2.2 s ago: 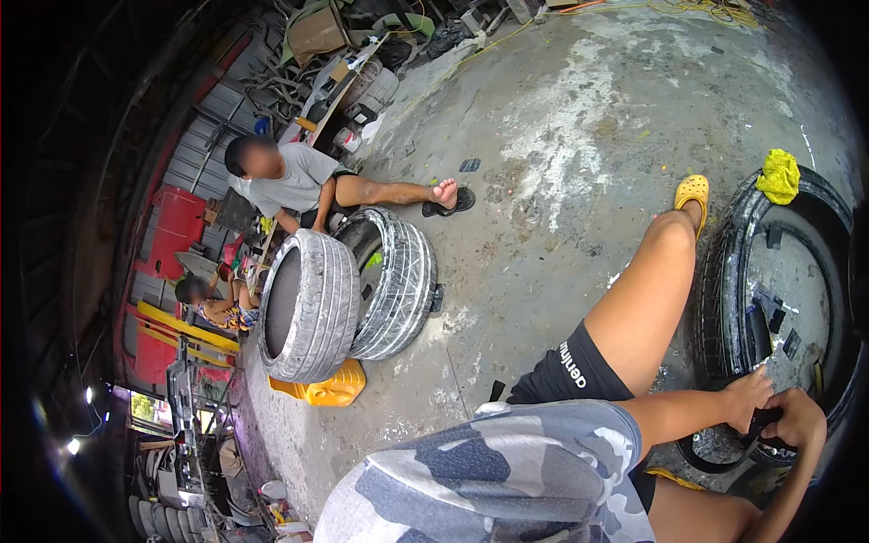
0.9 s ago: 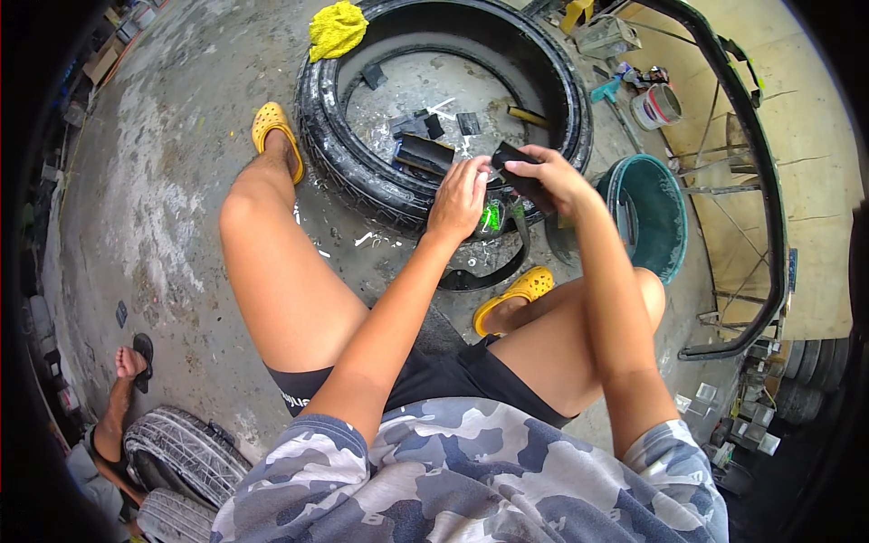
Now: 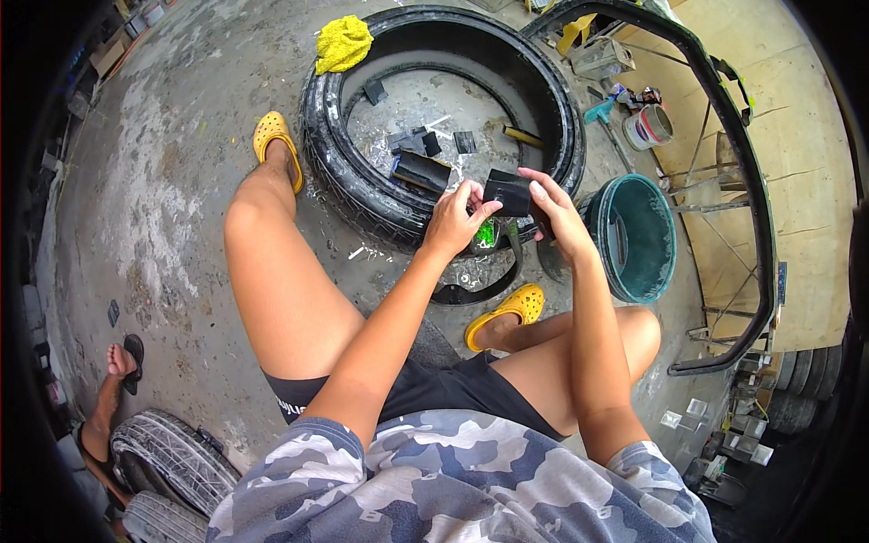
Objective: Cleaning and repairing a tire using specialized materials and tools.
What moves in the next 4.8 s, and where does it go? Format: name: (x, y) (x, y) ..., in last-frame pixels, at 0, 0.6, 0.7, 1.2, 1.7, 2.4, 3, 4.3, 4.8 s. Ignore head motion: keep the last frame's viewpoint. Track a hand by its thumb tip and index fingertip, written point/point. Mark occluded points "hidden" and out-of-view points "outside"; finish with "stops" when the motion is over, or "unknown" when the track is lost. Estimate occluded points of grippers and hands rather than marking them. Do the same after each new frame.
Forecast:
black sandpaper-wrapped sanding block: (511, 194) (491, 199) (490, 197) (487, 195) (474, 191) (529, 222) (500, 229) (502, 233) (502, 226)
left hand: (499, 205)/(480, 197) (477, 187)/(475, 194) (477, 185)/(472, 198) (476, 183)/(462, 172) (470, 191)/(460, 160) (469, 193)/(463, 203) (468, 188)/(461, 206) (472, 188)/(467, 208) (472, 187)/(468, 209)
right hand: (534, 183)/(519, 176) (525, 172)/(503, 163) (518, 173)/(495, 164) (504, 177)/(486, 170) (483, 179)/(461, 177) (526, 206)/(529, 194) (496, 226)/(504, 215) stops

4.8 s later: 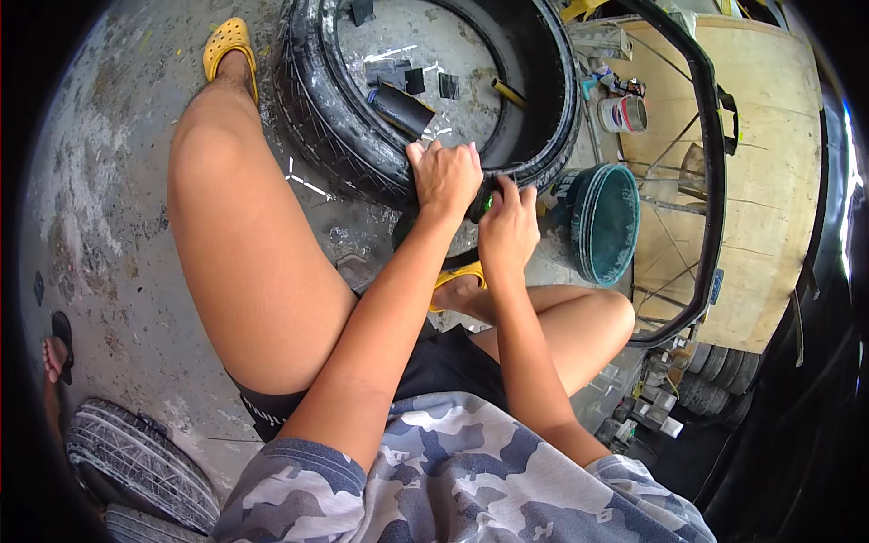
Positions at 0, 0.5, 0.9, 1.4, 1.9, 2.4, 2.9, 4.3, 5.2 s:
black sandpaper-wrapped sanding block: (500, 195) (497, 181) (497, 196) (492, 178) (523, 191) (503, 184) (501, 181) (500, 177) (496, 212)
black plastic trim frame with green patches: (466, 224) (469, 223) (476, 225) (486, 225) (501, 218) (485, 206) (480, 206) (481, 199) (478, 208)
right hand: (497, 198)/(502, 182) (499, 188)/(502, 173) (498, 192)/(500, 177) (496, 186)/(496, 168) (520, 183)/(529, 169) (496, 190)/(507, 178) (497, 192)/(506, 177) (496, 184)/(504, 173) (485, 222)/(495, 206)

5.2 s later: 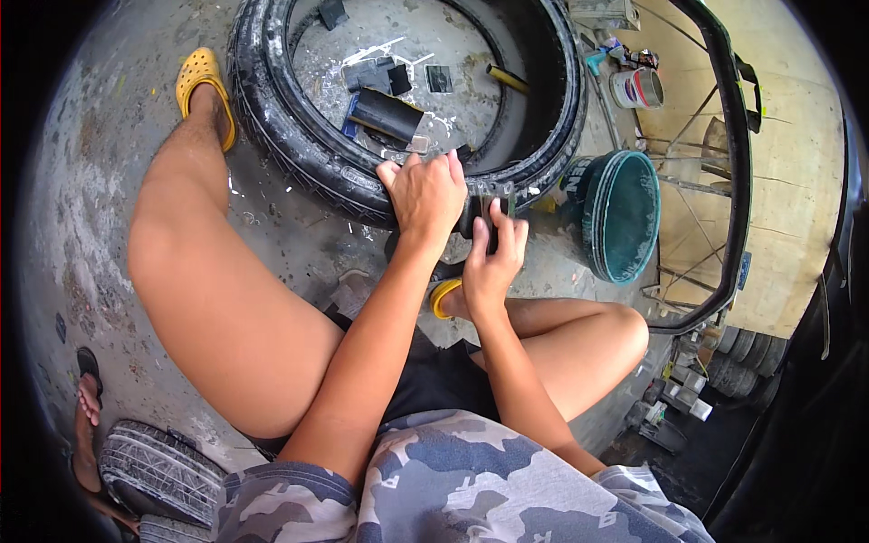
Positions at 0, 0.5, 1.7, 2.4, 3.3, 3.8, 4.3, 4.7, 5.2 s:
black sandpaper-wrapped sanding block: (493, 221) (493, 218) (503, 239) (500, 232) (497, 226) (500, 238) (492, 240) (494, 226) (492, 217)

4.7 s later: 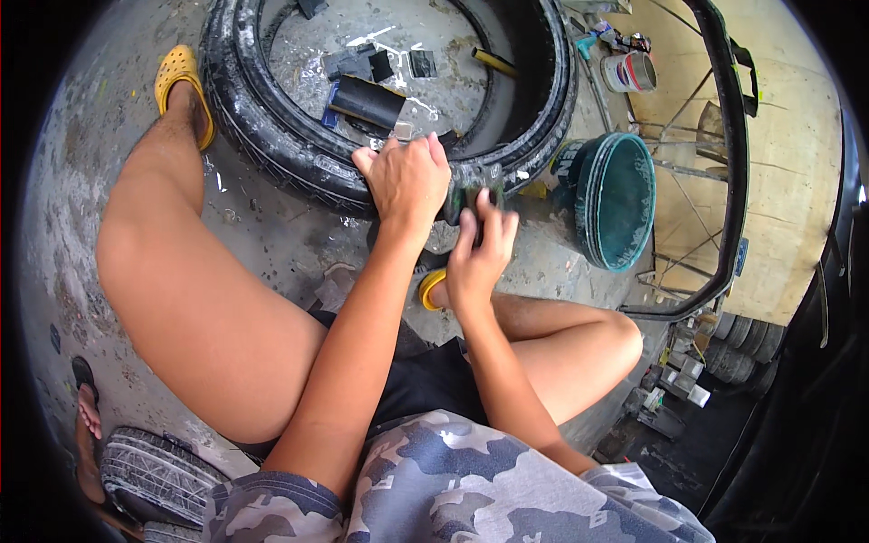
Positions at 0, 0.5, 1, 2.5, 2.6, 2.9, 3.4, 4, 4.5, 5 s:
black sandpaper-wrapped sanding block: (481, 213) (478, 203) (489, 207) (486, 205) (486, 212) (481, 222) (482, 207) (480, 182) (478, 163) (483, 186)
right hand: (470, 215)/(485, 192) (471, 215)/(483, 192) (477, 222)/(490, 199) (474, 225)/(489, 204) (475, 225)/(489, 203) (472, 218)/(483, 195) (470, 215)/(482, 194) (472, 194)/(483, 174) (471, 180)/(477, 156) (474, 180)/(482, 160)

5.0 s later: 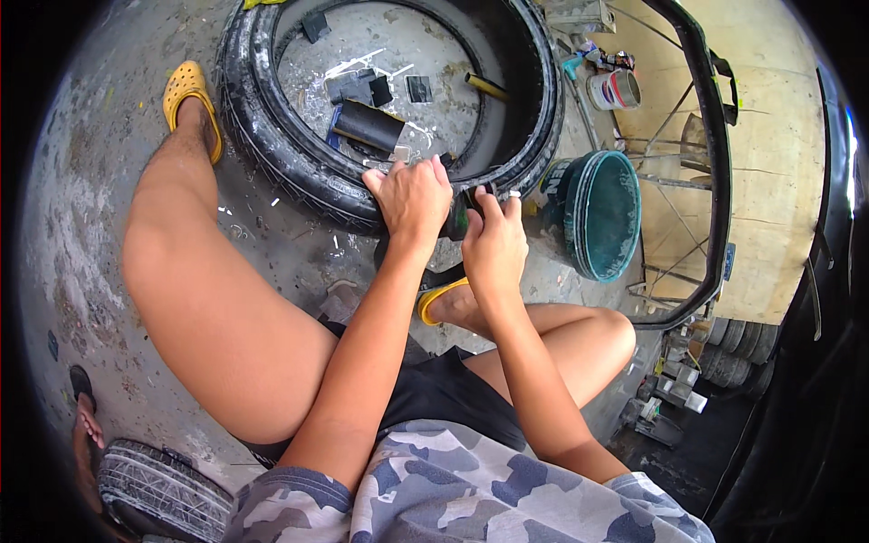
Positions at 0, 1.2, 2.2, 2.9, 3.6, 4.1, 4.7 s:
black sandpaper-wrapped sanding block: (479, 205) (497, 197) (505, 193) (487, 180) (489, 190) (473, 171) (453, 166)
right hand: (471, 200)/(478, 181) (486, 185)/(491, 178) (488, 184)/(499, 177) (481, 182)/(494, 173) (479, 192)/(488, 178) (471, 189)/(476, 171) (462, 188)/(462, 172)

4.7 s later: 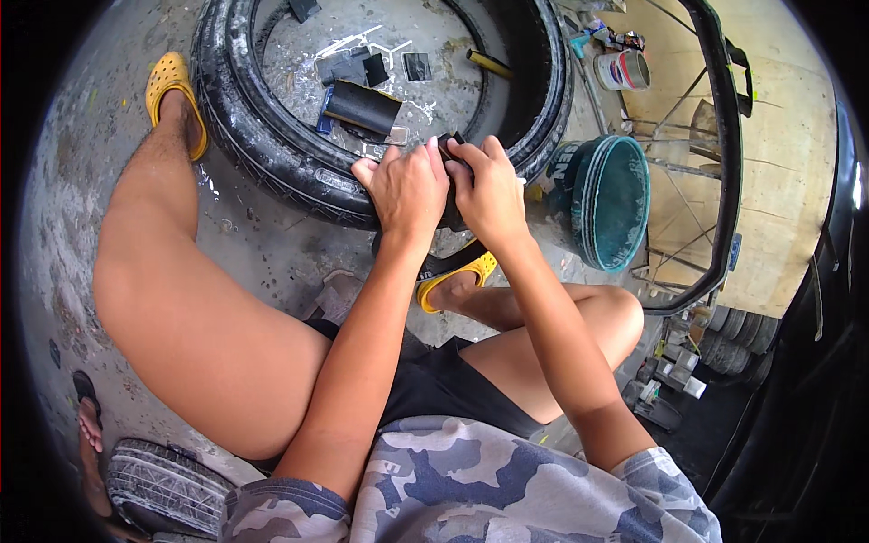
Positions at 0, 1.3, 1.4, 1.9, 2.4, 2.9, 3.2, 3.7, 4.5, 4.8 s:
black sandpaper-wrapped sanding block: (454, 152) (482, 187) (487, 200) (548, 134) (589, 202) (607, 193) (623, 185) (571, 168) (605, 182) (615, 187)
left hand: (434, 143)/(426, 166) (435, 143)/(427, 168) (435, 143)/(426, 168) (448, 148)/(430, 169) (458, 185)/(439, 176) (439, 170)/(421, 181) (456, 185)/(431, 179) (465, 187)/(434, 172) (448, 173)/(425, 177) (469, 196)/(427, 174)
right hand: (463, 177)/(463, 158) (477, 182)/(485, 163) (475, 183)/(483, 164) (542, 140)/(549, 126) (577, 184)/(572, 179) (568, 177)/(563, 165) (620, 193)/(605, 170) (573, 188)/(559, 166) (578, 190)/(573, 177) (613, 195)/(600, 172)

